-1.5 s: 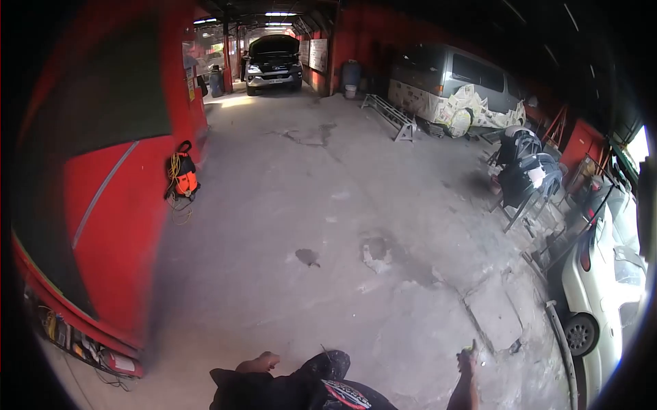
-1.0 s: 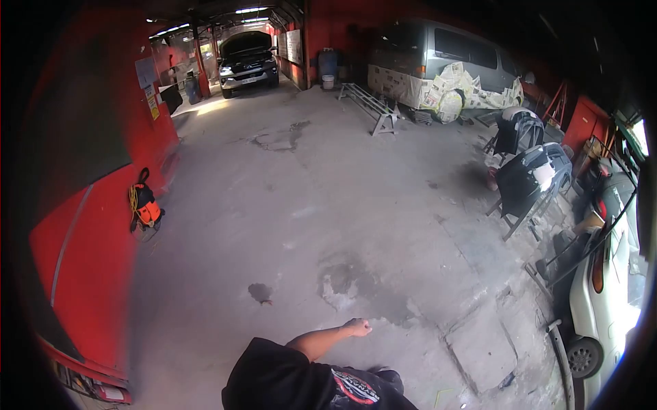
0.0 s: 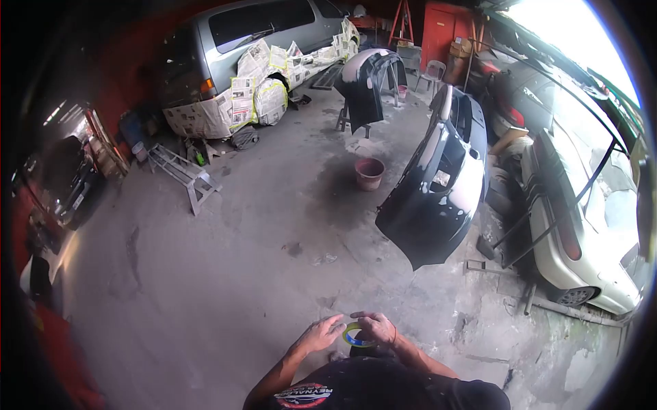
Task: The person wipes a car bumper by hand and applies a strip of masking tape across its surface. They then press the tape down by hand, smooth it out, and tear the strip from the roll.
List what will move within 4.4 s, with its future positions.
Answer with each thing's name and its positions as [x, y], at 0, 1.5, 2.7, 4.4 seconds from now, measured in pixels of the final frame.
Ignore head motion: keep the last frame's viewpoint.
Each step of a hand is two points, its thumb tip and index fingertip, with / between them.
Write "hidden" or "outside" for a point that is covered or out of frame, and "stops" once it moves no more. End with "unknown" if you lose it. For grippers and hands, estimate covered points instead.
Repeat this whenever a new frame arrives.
yellow-green masking tape roll: [357, 334] [295, 101] [326, 69] [342, 71]
left hand: [344, 325]/[339, 315] [293, 98]/[294, 100] [324, 72]/[327, 71] [341, 75]/[341, 77]
right hand: [360, 319]/[351, 315] [296, 96]/[295, 100] [323, 64]/[325, 68] [339, 66]/[340, 68]

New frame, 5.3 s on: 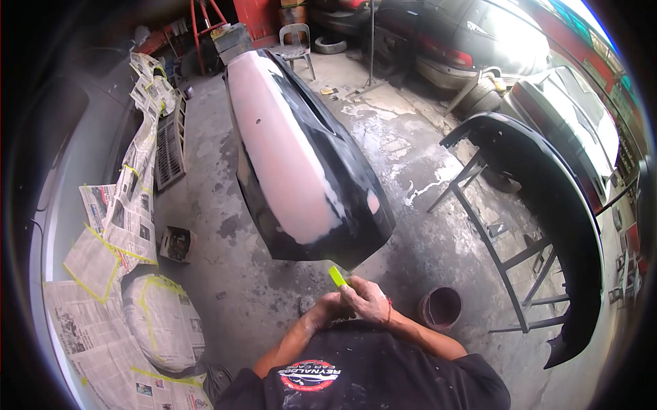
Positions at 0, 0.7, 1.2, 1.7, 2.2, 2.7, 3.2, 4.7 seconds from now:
left hand: [349, 299]/[347, 296] [345, 293]/[347, 290] [334, 282]/[333, 269] [348, 291]/[347, 285] [340, 285]/[340, 267] [338, 285]/[340, 269] [351, 295]/[353, 293] [341, 277]/[340, 268]

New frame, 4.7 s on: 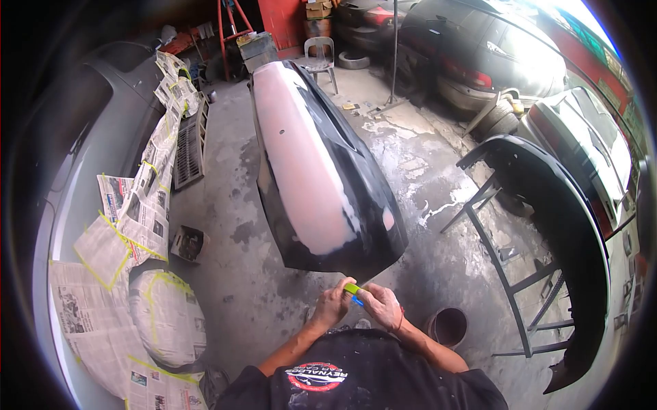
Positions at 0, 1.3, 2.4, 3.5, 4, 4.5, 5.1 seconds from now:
yellow-green masking tape roll: [354, 293] [364, 281] [368, 295] [364, 291] [362, 298] [366, 291] [364, 286]
right hand: [360, 291]/[361, 299] [361, 307]/[363, 296] [361, 318]/[368, 313] [356, 313]/[366, 309] [357, 321]/[364, 315] [362, 314]/[369, 311] [360, 312]/[360, 301]

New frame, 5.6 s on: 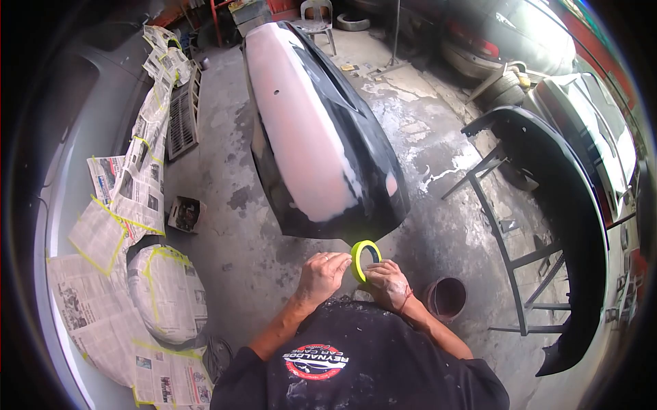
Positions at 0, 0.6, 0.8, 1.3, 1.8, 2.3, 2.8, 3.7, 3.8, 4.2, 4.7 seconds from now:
yellow-green masking tape roll: [365, 260] [385, 269] [402, 261] [449, 187] [469, 135] [442, 103] [396, 67] outside outside outside outside
left hand: [347, 262]/[347, 258] [367, 265]/[365, 262] [392, 254]/[388, 249] [457, 199]/[449, 190] [478, 144]/[471, 137] [452, 110]/[444, 105] [406, 73]/[397, 68] outside outside outside outside
right hand: [363, 288]/[364, 278] [380, 296]/[382, 287] [393, 286]/[397, 279] [466, 208]/[467, 200] [481, 135]/[478, 128] [451, 99]/[445, 94] [404, 68]/[397, 60] outside outside outside outside

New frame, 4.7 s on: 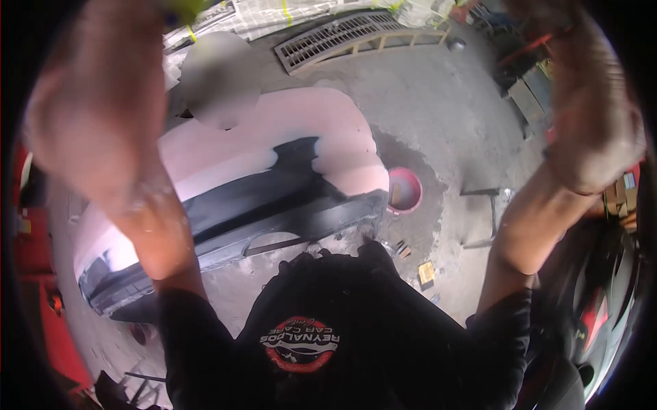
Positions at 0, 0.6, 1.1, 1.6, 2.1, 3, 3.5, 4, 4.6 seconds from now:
yellow-green masking tape roll: [183, 8] [461, 155] [501, 250] [460, 107] [327, 160] [423, 190] [434, 169] [443, 174] [428, 178]

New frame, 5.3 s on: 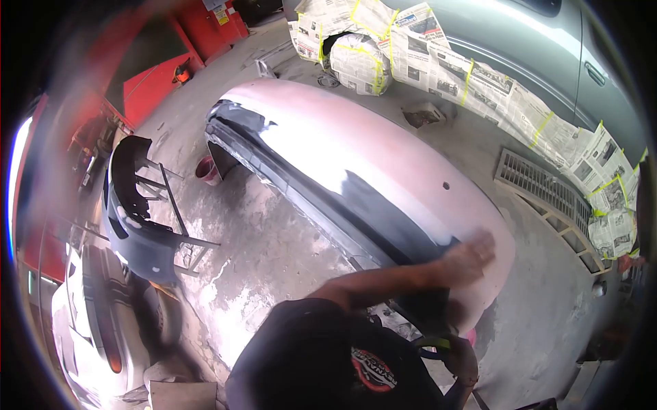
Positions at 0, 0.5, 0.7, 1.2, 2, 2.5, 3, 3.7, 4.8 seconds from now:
yellow-green masking tape roll: [431, 346] [427, 333] [436, 341] [463, 352] [498, 372] [520, 344] [506, 356] [513, 343] [514, 335]
left hand: [476, 272]/[486, 256] [338, 129]/[332, 114] [308, 106]/[297, 97] [357, 169]/[344, 145] [492, 330]/[496, 312] [495, 343]/[499, 327] [495, 371]/[499, 363] [492, 363]/[505, 355] [499, 355]/[510, 345]
right hand: [440, 350]/[435, 339] [433, 337]/[430, 319] [446, 348]/[439, 331] [470, 354]/[466, 343] [499, 376]/[500, 366] [520, 348]/[524, 340] [508, 349]/[517, 332] [525, 352]/[531, 342] [538, 349]/[543, 336]

